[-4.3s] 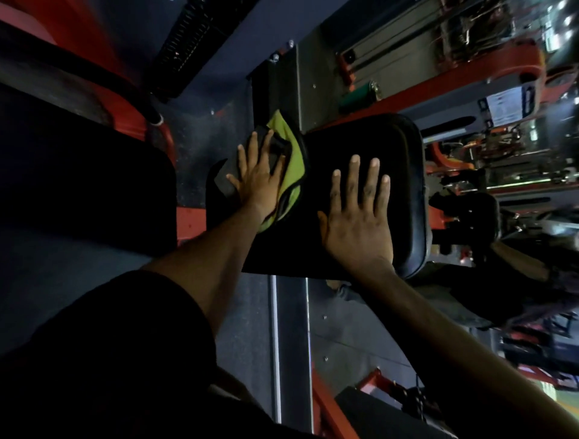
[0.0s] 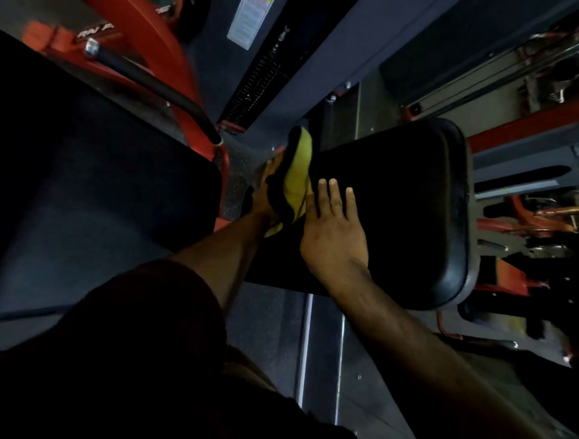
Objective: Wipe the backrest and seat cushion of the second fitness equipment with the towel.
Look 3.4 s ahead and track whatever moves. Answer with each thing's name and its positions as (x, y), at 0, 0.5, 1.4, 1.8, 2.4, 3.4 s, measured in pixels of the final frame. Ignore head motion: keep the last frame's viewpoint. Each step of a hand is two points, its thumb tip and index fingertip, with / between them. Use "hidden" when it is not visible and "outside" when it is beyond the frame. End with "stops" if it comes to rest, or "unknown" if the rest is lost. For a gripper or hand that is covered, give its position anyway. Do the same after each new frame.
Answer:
green and grey towel: hidden hidden (367, 261) (498, 263) (447, 186) (364, 154)
right hand: (312, 216)/(318, 181) (305, 227)/(312, 195) (456, 273)/(492, 262) (550, 278)/(555, 247) (451, 176)/(506, 158) (341, 143)/(345, 134)

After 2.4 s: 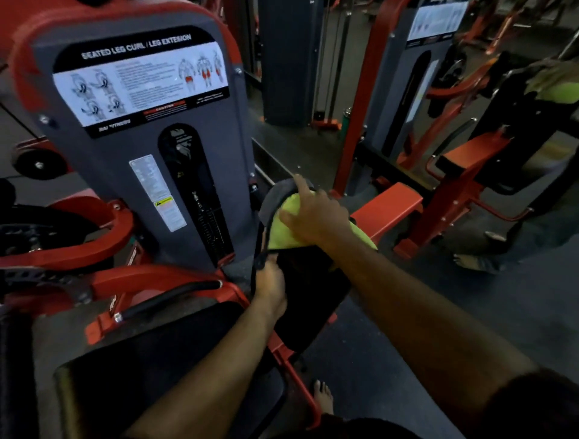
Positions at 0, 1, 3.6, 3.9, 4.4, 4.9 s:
green and grey towel: (291, 222) (270, 225) (301, 327) (307, 373) (308, 347) (310, 336)
left hand: (280, 247)/(278, 230) (264, 265)/(261, 256) (257, 295)/(274, 296) (275, 291)/(275, 290) (291, 272)/(267, 270) (292, 273)/(270, 273)
right hand: (283, 221)/(301, 182) (252, 237)/(253, 226) (301, 393)/(296, 361) (293, 389)/(289, 346) (328, 322)/(309, 316) (336, 302)/(315, 298)

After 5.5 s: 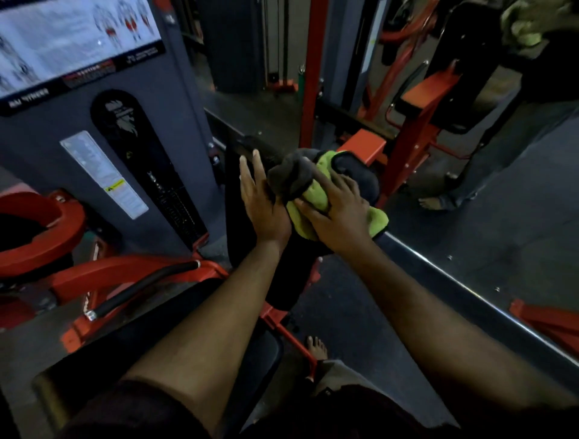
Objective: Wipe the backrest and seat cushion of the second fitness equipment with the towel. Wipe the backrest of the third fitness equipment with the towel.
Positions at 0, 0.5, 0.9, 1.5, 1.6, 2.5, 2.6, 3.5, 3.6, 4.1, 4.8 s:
green and grey towel: (321, 192) (268, 160) (284, 185) (266, 166) (287, 177) outside outside hidden hidden hidden hidden
right hand: (297, 202)/(305, 164) (250, 160)/(252, 130) (266, 180)/(257, 143) (264, 181)/(250, 138) (285, 198)/(271, 149) outside unknown

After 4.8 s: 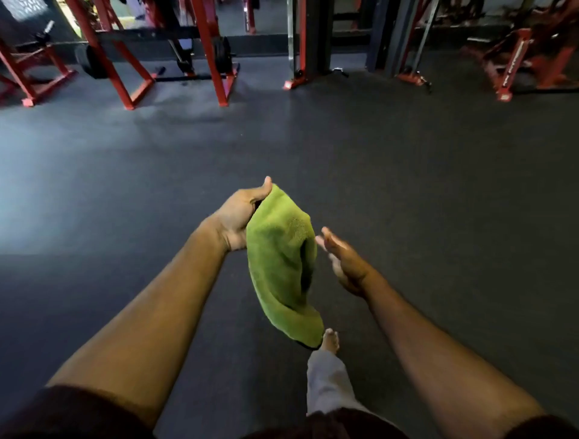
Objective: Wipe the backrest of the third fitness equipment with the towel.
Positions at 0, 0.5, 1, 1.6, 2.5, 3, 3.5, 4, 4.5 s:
green and grey towel: (282, 262) (273, 125) (252, 64) (250, 40) outside outside outside stops
left hand: (272, 182)/(289, 205) (235, 116)/(248, 140) (233, 62)/(235, 63) (235, 42)/(228, 34) outside outside stops
right hand: (313, 232)/(316, 230) (270, 96)/(265, 100) (265, 43)/(266, 44) (268, 39)/(264, 28) outside outside outside outside outside

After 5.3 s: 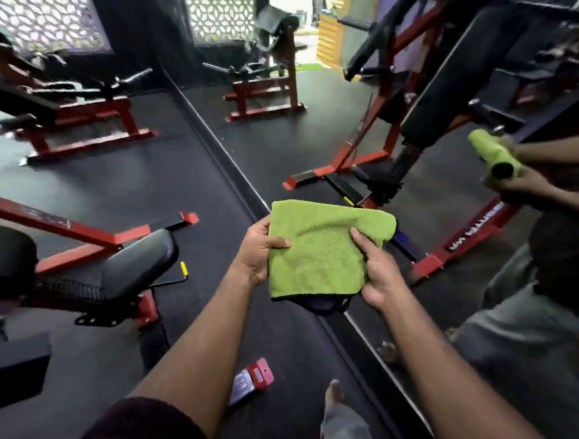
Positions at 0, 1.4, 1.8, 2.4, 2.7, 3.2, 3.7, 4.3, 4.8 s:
green and grey towel: (321, 252) (4, 139) outside outside outside outside outside outside outside
left hand: (289, 245)/(292, 217) outside outside outside outside outside outside outside outside

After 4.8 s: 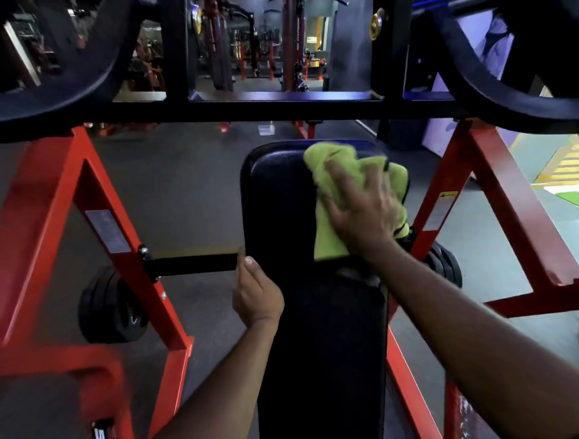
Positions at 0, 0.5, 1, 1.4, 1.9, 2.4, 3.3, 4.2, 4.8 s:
green and grey towel: (355, 201) (340, 193) (343, 201) (355, 241) (362, 278) (298, 304) (348, 296) (366, 267) (348, 272)
left hand: (244, 258)/(244, 251) (245, 257)/(240, 245) (246, 256)/(256, 253) (251, 254)/(259, 258) (251, 251)/(262, 258) (255, 269)/(272, 273) (259, 307)/(263, 291) (256, 311)/(256, 291) (256, 312)/(256, 289)
right hand: (319, 173)/(330, 144) (302, 175)/(319, 140) (301, 195)/(305, 159) (345, 209)/(364, 185) (363, 251)/(384, 231) (273, 317)/(261, 281) (338, 277)/(350, 252) (367, 235)/(382, 218) (345, 234)/(359, 214)

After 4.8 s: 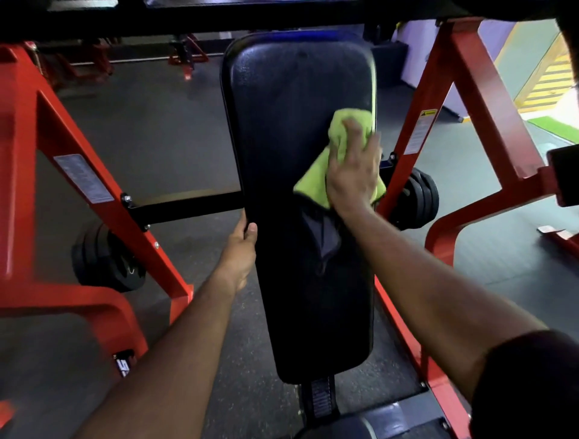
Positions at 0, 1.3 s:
green and grey towel: (338, 172) (334, 217)
left hand: (254, 224)/(251, 206) (283, 170)/(297, 157)
right hand: (333, 133)/(346, 111) (339, 195)/(359, 179)

